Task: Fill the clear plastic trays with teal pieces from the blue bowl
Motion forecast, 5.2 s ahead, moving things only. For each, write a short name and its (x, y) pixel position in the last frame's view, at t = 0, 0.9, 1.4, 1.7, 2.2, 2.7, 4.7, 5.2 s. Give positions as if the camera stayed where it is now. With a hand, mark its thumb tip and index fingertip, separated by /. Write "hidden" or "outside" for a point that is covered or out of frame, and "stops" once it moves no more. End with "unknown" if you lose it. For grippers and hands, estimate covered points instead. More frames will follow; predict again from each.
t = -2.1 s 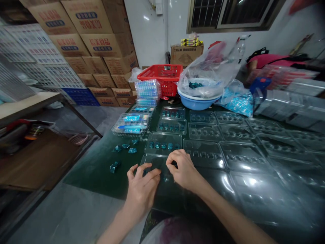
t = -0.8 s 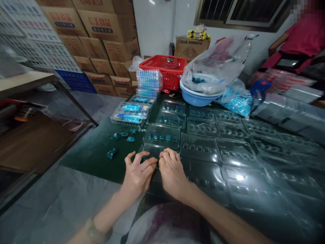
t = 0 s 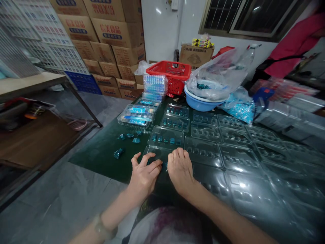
left hand: (158, 168)/(164, 169) (158, 169)/(164, 168) (165, 167)/(164, 169) (166, 165)/(164, 168) (164, 167)/(165, 171) (162, 169)/(166, 170) unknown
right hand: (176, 157)/(171, 161) (165, 176)/(161, 174) (178, 168)/(172, 169) (181, 167)/(176, 168) (187, 166)/(181, 168) (190, 165)/(184, 165) (252, 111)/(255, 101) (252, 72)/(249, 69)

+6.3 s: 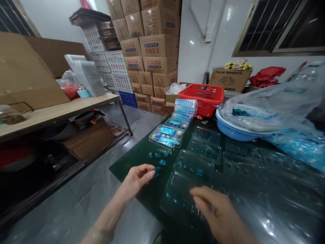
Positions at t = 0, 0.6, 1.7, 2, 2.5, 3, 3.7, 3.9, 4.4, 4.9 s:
teal plastic piece: (157, 170) (172, 178) (184, 167) (195, 167) (191, 187) (201, 198) (188, 203) (185, 202) stops
teal plastic piece: (154, 175) (170, 186) hidden hidden (157, 173) (157, 173) (157, 172) (155, 172) (167, 180) (184, 192)
left hand: (155, 172)/(158, 172) (169, 181)/(172, 182) (155, 178)/(160, 181) (147, 173)/(156, 161) (188, 188)/(190, 200) (200, 192)/(195, 192) (157, 172)/(156, 167) (153, 173)/(155, 167) (158, 176)/(160, 171) (180, 197)/(182, 187)
right hand: (197, 198)/(190, 195) (176, 182)/(174, 185) (191, 170)/(194, 174) (200, 168)/(205, 166) (198, 191)/(203, 189) (207, 206)/(202, 197) (192, 204)/(191, 206) (192, 204)/(192, 212) (191, 202)/(184, 190) (190, 196)/(186, 194)

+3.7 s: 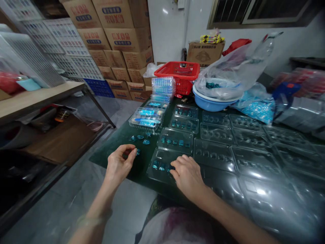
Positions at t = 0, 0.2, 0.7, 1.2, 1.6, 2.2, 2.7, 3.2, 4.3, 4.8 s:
teal plastic piece: (138, 152) (137, 152) (147, 155) (161, 160) (165, 163) (171, 169) (182, 162) (179, 171) hidden hidden
teal plastic piece: (146, 142) (146, 142) (146, 142) (146, 142) (146, 142) (146, 142) (146, 142) (146, 142) (146, 142) (156, 149)
left hand: (137, 151)/(137, 148) (134, 154)/(136, 148) (138, 154)/(141, 151) (159, 165)/(160, 157) (164, 168)/(163, 164) (168, 164)/(162, 164) (182, 155)/(177, 156) (159, 151)/(159, 146) (129, 141)/(135, 141) (146, 143)/(149, 140)
right hand: (173, 169)/(173, 170) (173, 169)/(173, 174) (171, 166)/(164, 159) (167, 161)/(163, 160) (171, 162)/(170, 169) (174, 171)/(177, 177) (186, 168)/(185, 169) (181, 171)/(181, 171) (174, 161)/(168, 161) (177, 163)/(172, 164)

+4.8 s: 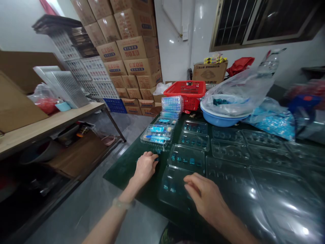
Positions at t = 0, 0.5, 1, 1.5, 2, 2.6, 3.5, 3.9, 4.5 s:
teal plastic piece: (168, 167) (182, 179) (185, 181) (187, 178) (189, 184) (192, 187) (212, 199) (202, 196) (198, 197)
left hand: (158, 160)/(161, 157) (181, 184)/(182, 181) (184, 183)/(189, 183) (186, 183)/(186, 180) (189, 187)/(191, 188) (193, 184)/(194, 187) (170, 174)/(171, 167) (159, 177)/(159, 171) (187, 205)/(188, 209)
right hand: (191, 185)/(185, 186) (185, 178)/(188, 183) (188, 183)/(192, 183) (192, 183)/(190, 185) (199, 192)/(196, 194) (200, 191)/(193, 181) (211, 196)/(209, 197) (201, 197)/(199, 196) (202, 182)/(202, 184)

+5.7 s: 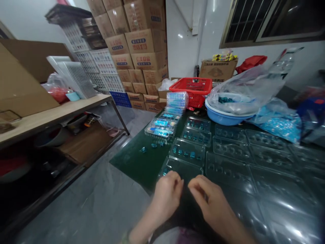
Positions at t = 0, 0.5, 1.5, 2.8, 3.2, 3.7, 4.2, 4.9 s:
teal plastic piece: (144, 149) (144, 149) (144, 149) (144, 149) (144, 149) (144, 149) (144, 149) (151, 150)
teal plastic piece: (161, 143) (161, 143) (173, 150) (213, 146) (210, 147) (186, 154) (187, 159) (192, 164)
left hand: (180, 180)/(181, 187) (141, 153)/(142, 152) (173, 151)/(173, 154) (213, 145)/(213, 139) (209, 146)/(211, 140) (185, 152)/(185, 148) (183, 155)/(185, 153) (159, 150)/(159, 144)
right hand: (192, 186)/(192, 195) (165, 155)/(160, 152) (174, 154)/(176, 148) (220, 152)/(218, 146) (212, 152)/(211, 146) (188, 161)/(190, 159) (194, 157)/(195, 160) (193, 158)/(195, 164)

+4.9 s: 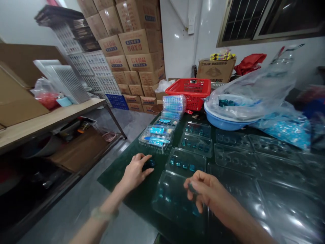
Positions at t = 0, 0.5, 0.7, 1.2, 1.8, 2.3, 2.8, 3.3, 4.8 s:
teal plastic piece: (146, 165) (164, 163) (178, 168) (196, 177) (201, 175) (210, 171) (206, 166) hidden hidden
teal plastic piece: (151, 163) (162, 173) (174, 178) (182, 182) (192, 187) (199, 182) (194, 180) (173, 169) (200, 177)
left hand: (153, 166)/(154, 157) (162, 163)/(168, 167) (175, 168)/(181, 173) (195, 179)/(197, 173) (195, 172)/(198, 179) (205, 168)/(205, 173) (202, 172)/(204, 167) (179, 163)/(178, 160) (201, 182)/(204, 173)
right hand: (193, 181)/(196, 189) (180, 175)/(177, 172) (184, 175)/(179, 172) (199, 181)/(199, 184) (206, 180)/(199, 172) (212, 174)/(208, 172) (211, 172)/(207, 169) (227, 134)/(227, 134) (207, 174)/(204, 180)

